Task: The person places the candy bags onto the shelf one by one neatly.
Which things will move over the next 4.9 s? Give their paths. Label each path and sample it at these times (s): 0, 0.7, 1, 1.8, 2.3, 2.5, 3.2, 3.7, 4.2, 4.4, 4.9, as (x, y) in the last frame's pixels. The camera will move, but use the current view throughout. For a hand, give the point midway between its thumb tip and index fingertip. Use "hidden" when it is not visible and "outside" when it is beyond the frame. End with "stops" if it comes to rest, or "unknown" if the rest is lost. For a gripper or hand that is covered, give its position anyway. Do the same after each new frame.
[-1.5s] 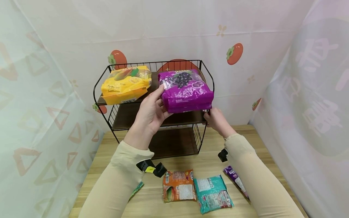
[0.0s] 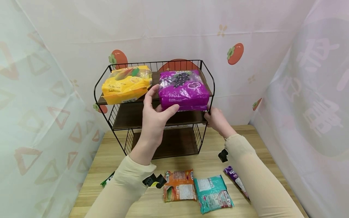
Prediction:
large purple grape candy bag: (184, 90) (184, 90) (184, 90) (186, 85) (186, 81) stops
left hand: (165, 94) (170, 95) (178, 98) (180, 89) (180, 85) (180, 83) (179, 84) (171, 96) (153, 115) (143, 122) (120, 143)

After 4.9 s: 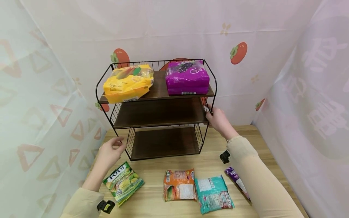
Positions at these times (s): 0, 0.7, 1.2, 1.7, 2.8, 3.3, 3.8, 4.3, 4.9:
green Fox's candy bag: (124, 183) (124, 183) (116, 185) (116, 186) (118, 185) stops
left hand: (122, 142) (108, 177) (112, 190) (114, 193) (111, 191) (110, 189) (111, 191) (112, 187) (113, 182)

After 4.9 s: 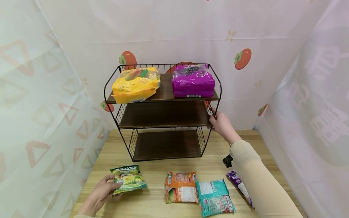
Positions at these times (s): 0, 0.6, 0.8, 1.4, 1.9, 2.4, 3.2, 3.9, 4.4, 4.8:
green Fox's candy bag: (128, 179) (130, 177) (131, 175) (133, 171) (135, 167) (137, 164) (138, 159) (139, 152) (138, 145) (138, 139)
left hand: (116, 182) (117, 178) (118, 176) (119, 170) (121, 168) (122, 165) (122, 160) (122, 153) (121, 145) (120, 140)

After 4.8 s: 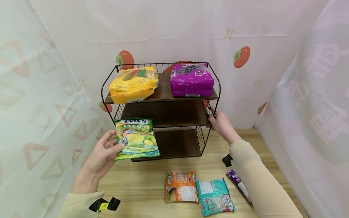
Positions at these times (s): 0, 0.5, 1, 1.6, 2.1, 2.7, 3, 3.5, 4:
green Fox's candy bag: (136, 139) (136, 137) (136, 135) (136, 134) (137, 133) (138, 133) (137, 131) (137, 128) (136, 127)
left hand: (118, 141) (119, 137) (119, 135) (119, 134) (121, 134) (122, 136) (121, 134) stops

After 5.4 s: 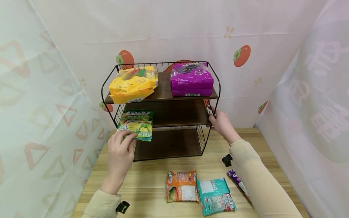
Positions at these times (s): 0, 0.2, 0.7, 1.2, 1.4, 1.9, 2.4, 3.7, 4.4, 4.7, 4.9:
green Fox's candy bag: (136, 125) (136, 125) (136, 124) (136, 122) (135, 122) (135, 120) (135, 118) (135, 115) stops
left hand: (132, 138) (133, 137) (133, 136) (134, 134) (133, 133) (132, 130) (132, 128) (133, 125) (134, 127) stops

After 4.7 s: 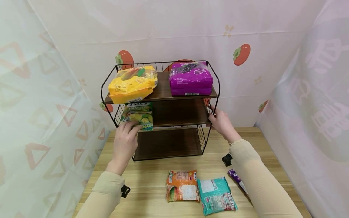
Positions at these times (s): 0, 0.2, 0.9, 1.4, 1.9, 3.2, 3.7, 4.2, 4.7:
left hand: (134, 128) (134, 127) (136, 125) (121, 127) (107, 119) (112, 116) stops
right hand: (209, 109) (208, 109) (208, 109) (208, 109) (208, 109) (209, 109) (209, 109) (208, 109) (206, 121)

